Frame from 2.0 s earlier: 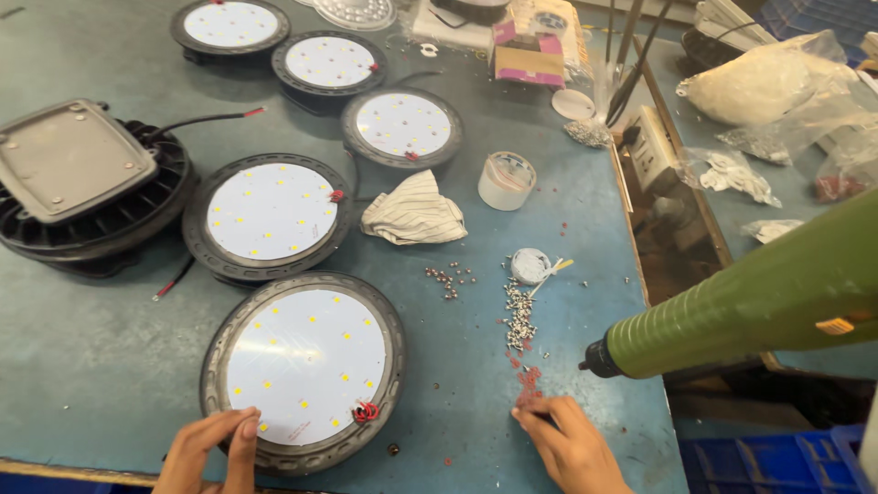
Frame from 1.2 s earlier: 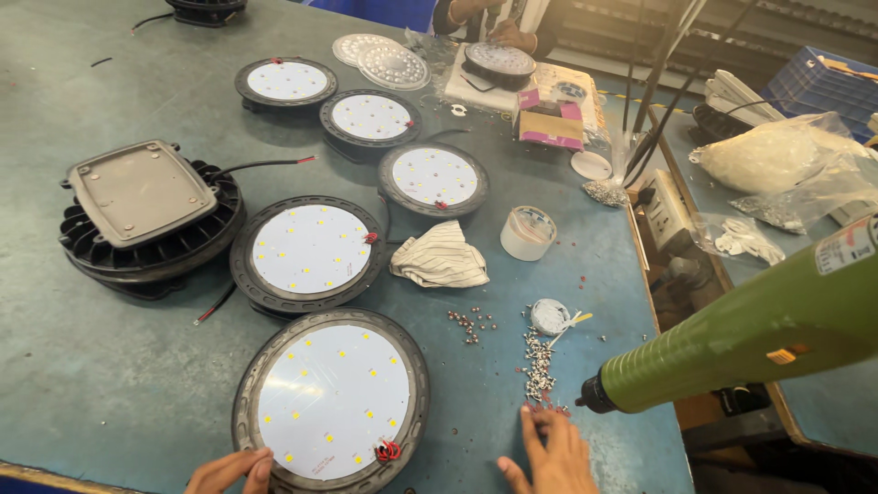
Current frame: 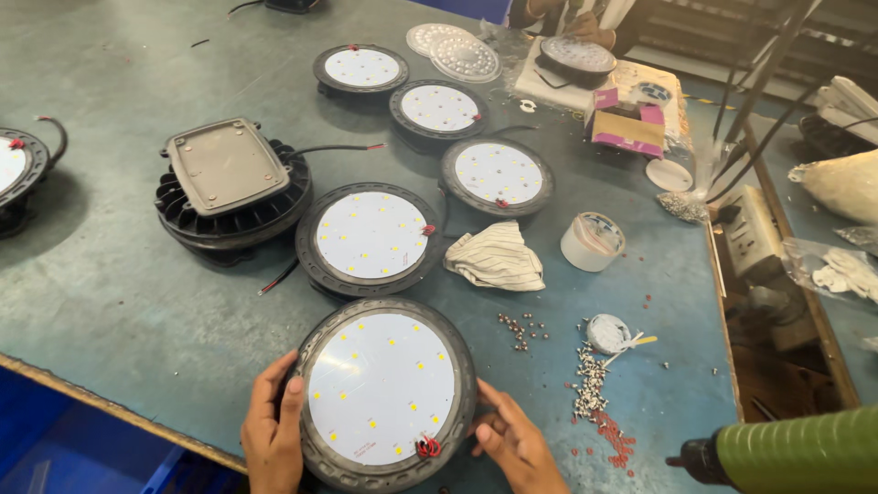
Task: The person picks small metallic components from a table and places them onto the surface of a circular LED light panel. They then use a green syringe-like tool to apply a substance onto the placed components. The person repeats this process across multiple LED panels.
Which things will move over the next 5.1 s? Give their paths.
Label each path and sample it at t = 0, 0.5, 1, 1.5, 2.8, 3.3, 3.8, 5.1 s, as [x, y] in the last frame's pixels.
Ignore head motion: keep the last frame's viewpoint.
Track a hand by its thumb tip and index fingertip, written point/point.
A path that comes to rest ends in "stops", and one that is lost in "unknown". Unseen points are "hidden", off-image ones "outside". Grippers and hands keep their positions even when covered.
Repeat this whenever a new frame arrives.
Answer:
round LED light panel in black housing: [383, 392] [369, 409] [365, 415] [367, 410] [374, 419] [375, 420] [373, 419] [414, 442]
left hand: [294, 383]/[289, 360] [274, 422]/[272, 398] [266, 430]/[266, 407] [265, 426]/[262, 403] [280, 405]/[285, 386] [283, 406]/[286, 388] [281, 408]/[286, 390] [306, 438]/[311, 410]
right hand: [480, 430]/[479, 384] [465, 457]/[471, 423] [461, 461]/[466, 433] [465, 455]/[469, 422] outside/[494, 477] outside outside [526, 482]/[512, 416]

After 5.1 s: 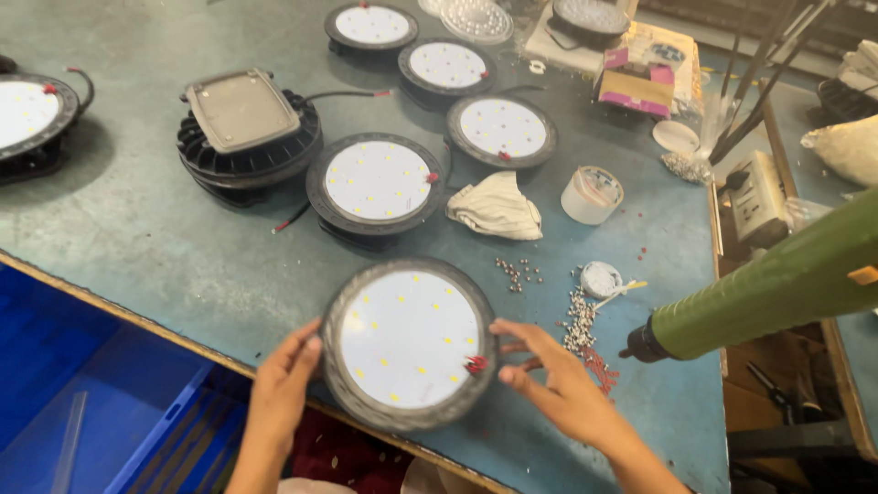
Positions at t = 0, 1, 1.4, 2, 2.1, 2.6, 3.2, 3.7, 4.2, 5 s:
round LED light panel in black housing: [409, 343] [474, 387] stops
left hand: [318, 341]/[323, 322] [380, 351]/[373, 321] [419, 333]/[414, 317] [426, 331]/[417, 319] [426, 332]/[417, 318] [413, 332]/[403, 307] [427, 402]/[387, 343] [427, 398]/[388, 343] [424, 388]/[390, 346] [422, 390]/[390, 347]
right hand: [504, 377]/[498, 327] [520, 428]/[530, 356] [526, 411]/[525, 369] [538, 380]/[527, 374] [538, 380]/[527, 377] [535, 396]/[527, 374] [504, 481]/[500, 395] [505, 472]/[499, 393] [503, 470]/[500, 393] [520, 445]/[501, 394]

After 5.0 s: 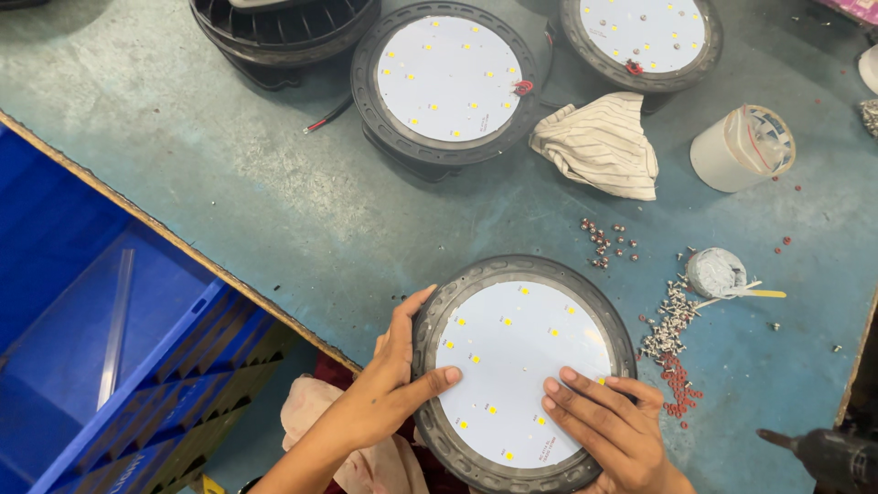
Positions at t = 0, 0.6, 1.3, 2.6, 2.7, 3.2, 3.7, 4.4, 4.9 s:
round LED light panel in black housing: [523, 373] [521, 371] [495, 358] [513, 360] stops
small metal screw: hidden hidden hidden hidden hidden [635, 384] [611, 359] [650, 367] [546, 359]
left hand: [457, 371]/[429, 296] [452, 369]/[428, 297] [437, 342]/[419, 272] [604, 249]/[609, 245] [603, 251]/[610, 245] [622, 388]/[621, 371] [602, 374]/[606, 352] [631, 401]/[642, 376] [539, 365]/[538, 357]
right hand: [567, 482]/[555, 396] [569, 419]/[550, 396] [520, 479]/[527, 392] [739, 401]/[728, 395] [735, 397]/[724, 391] [635, 404]/[651, 384] [621, 361]/[631, 352] [665, 355]/[654, 341] [610, 384]/[598, 350]

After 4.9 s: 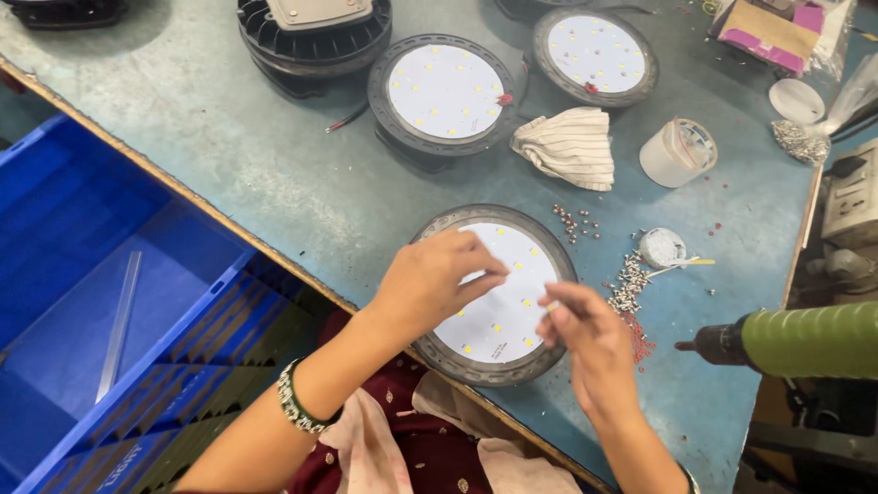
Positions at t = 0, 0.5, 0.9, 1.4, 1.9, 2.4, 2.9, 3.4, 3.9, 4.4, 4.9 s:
green electric screwdriver: [796, 342] [796, 342] [796, 342] [796, 342] [829, 318] [702, 233] [653, 218] [641, 189] [633, 186] [636, 189] [631, 195]
small metal screw: [506, 276] [492, 290] [497, 286] [495, 284] stops
left hand: [501, 281]/[501, 275] [486, 294]/[481, 293] [486, 288]/[486, 284] [489, 288]/[486, 285] [484, 287]/[479, 280] [477, 286]/[479, 280] [480, 286]/[480, 277] stops
right hand: [560, 311]/[551, 290] [618, 381]/[616, 357] [626, 373]/[625, 350] [716, 353]/[715, 341] outside [776, 304]/[671, 199] [774, 292]/[631, 214] [719, 257]/[599, 191] [675, 263]/[579, 189] [681, 262]/[584, 191] [668, 259]/[579, 192]

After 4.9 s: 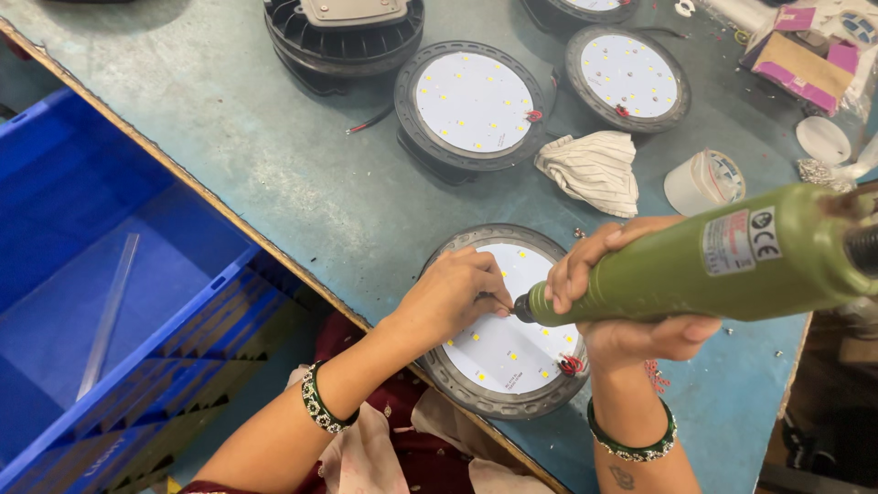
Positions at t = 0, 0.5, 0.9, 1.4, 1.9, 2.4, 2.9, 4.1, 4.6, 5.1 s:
green electric screwdriver: [693, 268] [678, 266] [662, 259] [650, 250] [689, 258] outside outside outside [829, 427] [787, 404]
left hand: [501, 312]/[506, 306] [502, 316]/[506, 310] [502, 324]/[511, 308] [501, 325]/[512, 304] [500, 325]/[508, 304] [580, 297]/[577, 285] [591, 263]/[595, 263] [557, 370]/[551, 360] [553, 368]/[555, 362] [549, 362]/[553, 358]
right hand: [723, 335]/[620, 241] [713, 343]/[612, 243] [696, 330]/[601, 239] [669, 313]/[587, 238] [737, 338]/[628, 236] outside outside outside/[849, 404] outside/[726, 388] outside/[698, 376]

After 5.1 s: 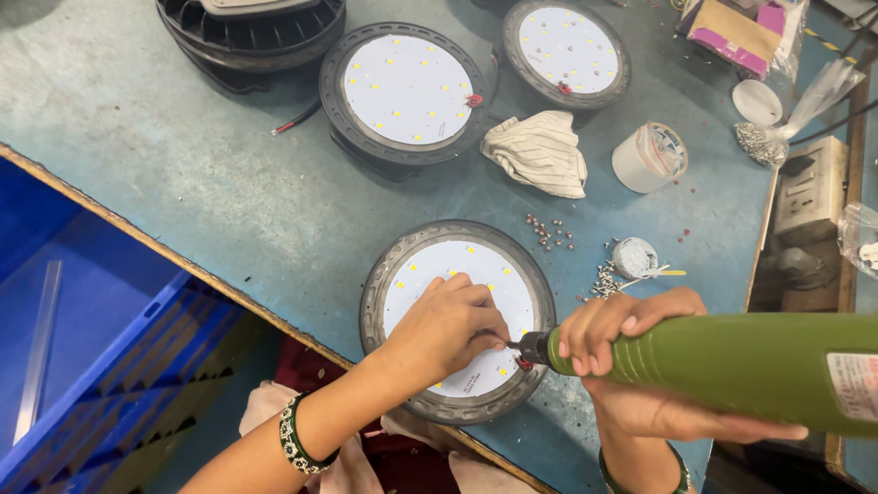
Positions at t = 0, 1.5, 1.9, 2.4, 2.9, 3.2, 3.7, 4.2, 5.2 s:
green electric screwdriver: [720, 365] [703, 306] [712, 299] outside outside [856, 426] [819, 397] [788, 346] [674, 223]
small metal screw: hidden hidden hidden hidden hidden [538, 239] [475, 269] [473, 270] [469, 264]
left hand: [498, 347]/[501, 343] [499, 349]/[504, 340] [499, 348]/[505, 335] [547, 277]/[550, 264] [548, 237]/[550, 234] [529, 246]/[525, 236] [471, 274]/[467, 269] [467, 273]/[464, 265] [462, 271]/[462, 261]
right hand: [829, 456]/[637, 348] [768, 382]/[601, 307] [770, 381]/[608, 294] outside/[807, 385] outside/[815, 413] outside/[785, 397] outside/[738, 373] [874, 441]/[689, 331] [733, 289]/[578, 225]

